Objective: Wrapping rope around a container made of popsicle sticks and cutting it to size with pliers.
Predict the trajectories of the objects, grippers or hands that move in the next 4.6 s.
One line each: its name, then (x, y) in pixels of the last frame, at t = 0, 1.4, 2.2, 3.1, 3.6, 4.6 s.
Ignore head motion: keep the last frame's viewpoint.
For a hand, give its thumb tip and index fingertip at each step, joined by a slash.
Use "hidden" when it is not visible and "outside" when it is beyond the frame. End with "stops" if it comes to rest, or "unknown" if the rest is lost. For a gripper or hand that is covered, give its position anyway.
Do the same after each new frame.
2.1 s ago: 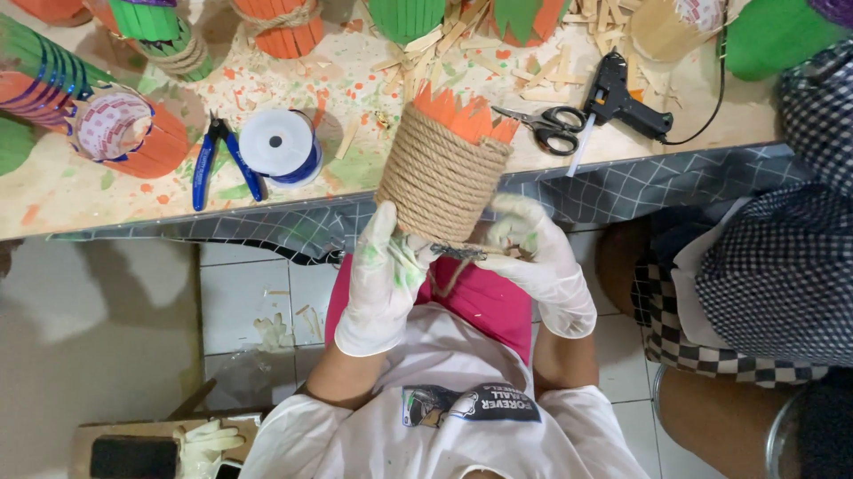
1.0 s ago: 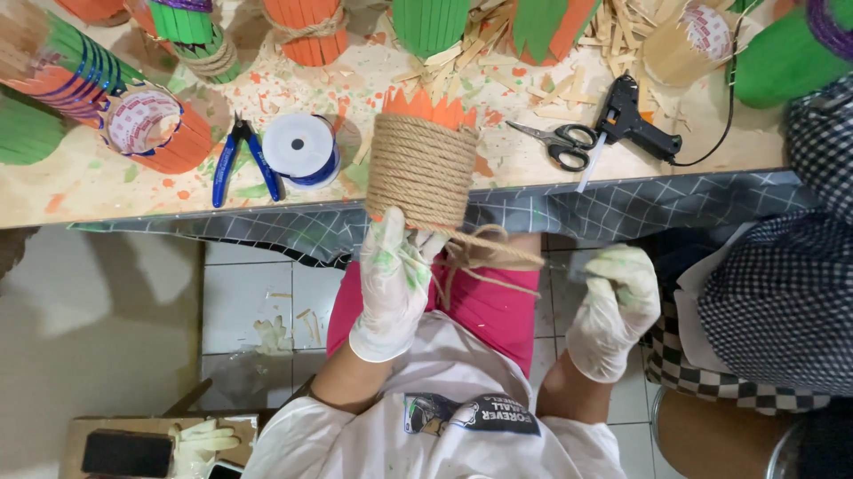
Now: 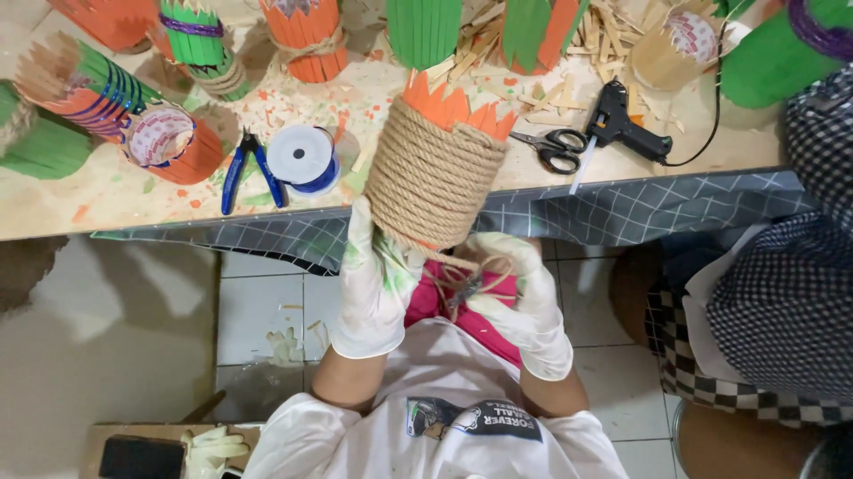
rope-wrapped orange popsicle-stick container: (436, 166) (466, 194) (447, 205) (411, 197) (417, 204) (437, 215)
black-handled scissors: (550, 146) (550, 146) (550, 146) (576, 204) (506, 283) (508, 311)
length of jute rope: (467, 277) (497, 261) (478, 253) (487, 239) (494, 242) (516, 232)
left hand: (355, 206)/(383, 183) (472, 259)/(462, 228) (483, 267)/(457, 250) (465, 241)/(447, 223) (468, 260)/(444, 250) (480, 256)/(470, 249)
right hand: (468, 306)/(491, 246) (496, 246)/(497, 239) (487, 248)/(495, 225) (561, 213)/(571, 169) (487, 308)/(492, 239) (515, 233)/(543, 219)

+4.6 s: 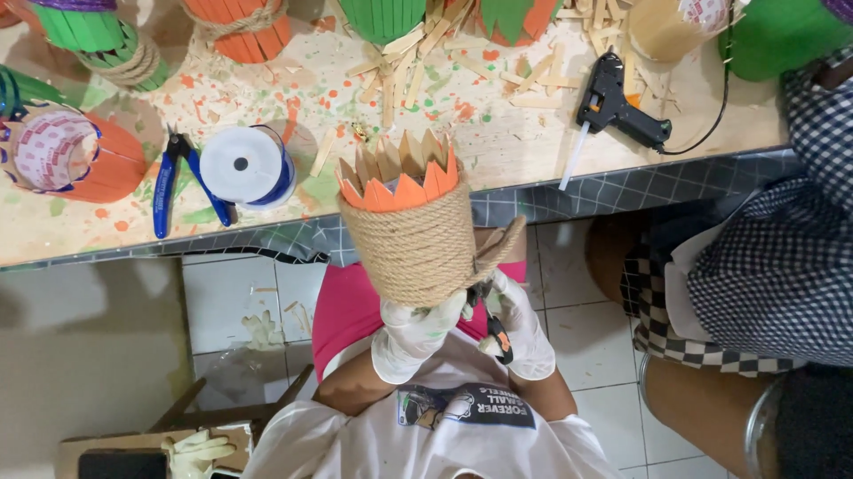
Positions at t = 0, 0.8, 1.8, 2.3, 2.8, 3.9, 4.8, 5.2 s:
rope-wrapped orange popsicle-stick container: (411, 233) (419, 243) (436, 236) stops
black-handled scissors: (490, 317) (498, 322) (501, 324) (498, 326) (497, 326) (492, 323) (498, 324) (503, 329)
left hand: (460, 274)/(450, 272) (470, 293)/(459, 296) (469, 304)/(459, 297) (466, 297)/(468, 299) (465, 304)/(466, 301) (464, 312)/(462, 302) (464, 316)/(461, 301) (463, 323)/(460, 304)
right hand: (495, 234)/(525, 214) (489, 351)/(476, 275) (482, 359)/(480, 294) (475, 362)/(481, 311) (480, 363)/(478, 308) (472, 352)/(483, 321) (484, 359)/(479, 302) (488, 366)/(485, 320)

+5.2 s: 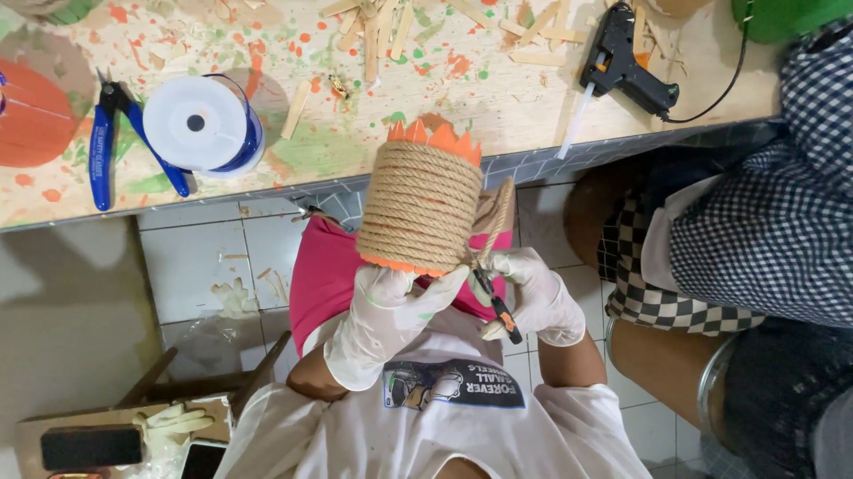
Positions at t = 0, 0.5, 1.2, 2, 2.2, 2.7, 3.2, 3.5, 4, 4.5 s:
left hand: (453, 293)/(450, 274) (454, 298)/(451, 275) (457, 299)/(454, 272) (458, 307)/(456, 274) (459, 308)/(457, 273) (461, 310)/(460, 272) (457, 295)/(469, 271) (452, 295)/(470, 277) (442, 286)/(472, 276) (436, 280)/(472, 277)
right hand: (479, 336)/(476, 290) (470, 328)/(472, 289) (474, 326)/(472, 282) (473, 337)/(464, 274) (475, 321)/(479, 292) (475, 326)/(477, 290) (478, 339)/(470, 293) (469, 334)/(467, 292) (474, 337)/(471, 297) (465, 334)/(453, 271)

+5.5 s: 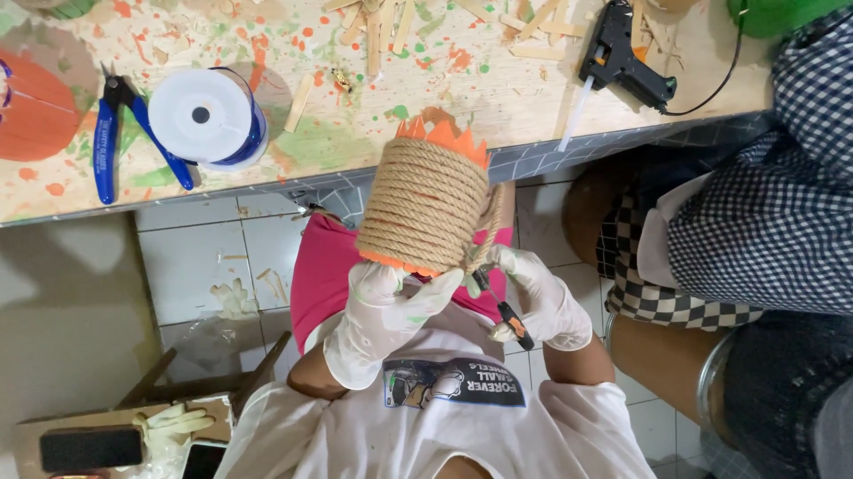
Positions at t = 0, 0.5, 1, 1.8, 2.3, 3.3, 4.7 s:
rope-wrapped orange popsicle-stick container: (425, 201) (422, 204) (421, 207) (420, 210) (420, 208) (422, 212) (426, 226)
black-handled scissors: (498, 303) (494, 303) (492, 302) (495, 304) (495, 302) (494, 302) (502, 328)
length of jute rope: (493, 222) (494, 222) (486, 221) (483, 225) (483, 226) (483, 232) (491, 242)
left hand: (439, 277)/(435, 266) (447, 277)/(450, 267) (456, 290)/(444, 271) (470, 338)/(468, 279) (468, 345)/(464, 283) (465, 318)/(464, 279) (439, 301)/(461, 283)
right hand: (489, 342)/(468, 268) (478, 343)/(471, 262) (478, 336)/(481, 282) (480, 337)/(482, 283) (480, 332)/(487, 283) (476, 335)/(480, 283) (479, 363)/(463, 290)

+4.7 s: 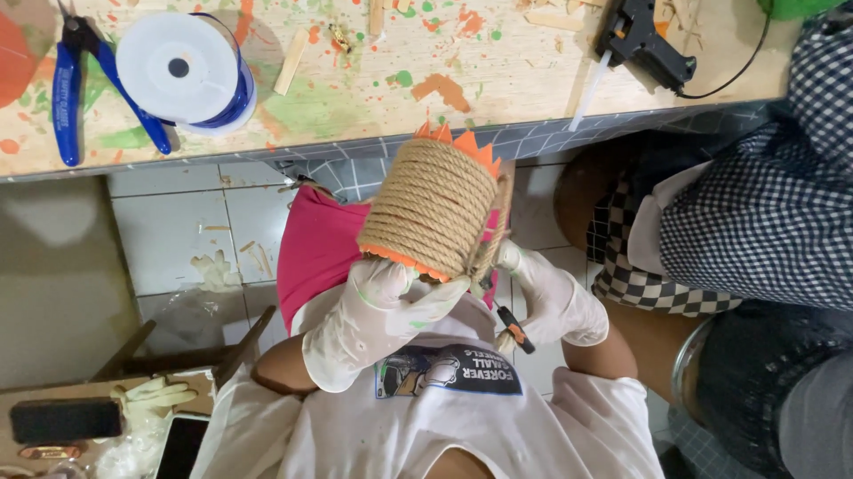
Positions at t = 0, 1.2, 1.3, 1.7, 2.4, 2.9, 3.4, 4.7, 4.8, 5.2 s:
rope-wrapped orange popsicle-stick container: (431, 206) (405, 254) (407, 249) (415, 256) (424, 262) stops
black-handled scissors: (504, 315) (444, 296) (443, 287) (455, 285) (465, 289) (464, 289) (468, 291) (475, 298) stops
length of jute rope: (498, 226) (448, 213) (447, 208) (453, 207) (464, 216) (469, 218) (471, 218) stops
left hand: (440, 285)/(465, 269) (409, 293)/(427, 247) (405, 291)/(425, 262) (427, 289)/(440, 244) (440, 294)/(455, 263) (441, 300)/(459, 258) (445, 303)/(462, 260) (445, 302)/(456, 253) (442, 302)/(454, 254) (444, 301)/(452, 245)
right hand: (479, 351)/(465, 275) (445, 312)/(428, 290) (429, 310)/(416, 286) (452, 308)/(426, 279) (459, 316)/(446, 282) (457, 318)/(451, 279) (463, 317)/(455, 277) (481, 325)/(453, 268) (480, 332)/(451, 271) (472, 334)/(455, 286)

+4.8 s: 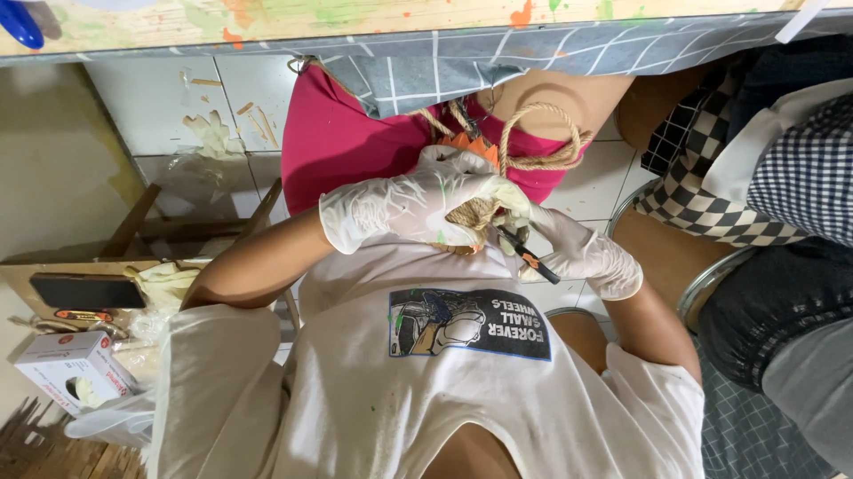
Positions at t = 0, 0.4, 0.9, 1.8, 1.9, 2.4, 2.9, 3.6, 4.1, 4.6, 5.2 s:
left hand: (478, 257)/(500, 189) (481, 258)/(499, 178) (477, 255)/(508, 184) (480, 251)/(505, 191) (485, 248)/(511, 188) (478, 253)/(494, 196) (482, 254)/(503, 187) (473, 250)/(507, 176) (481, 240)/(514, 195) (485, 250)/(506, 183) (487, 244)/(506, 190)
right hand: (514, 284)/(490, 201) (505, 283)/(492, 221) (494, 281)/(498, 201) (503, 280)/(494, 222) (512, 274)/(504, 218) (511, 278)/(501, 213) (509, 280)/(497, 203) (509, 276)/(498, 193) (513, 276)/(493, 202) (512, 283)/(493, 205) (511, 285)/(497, 223)

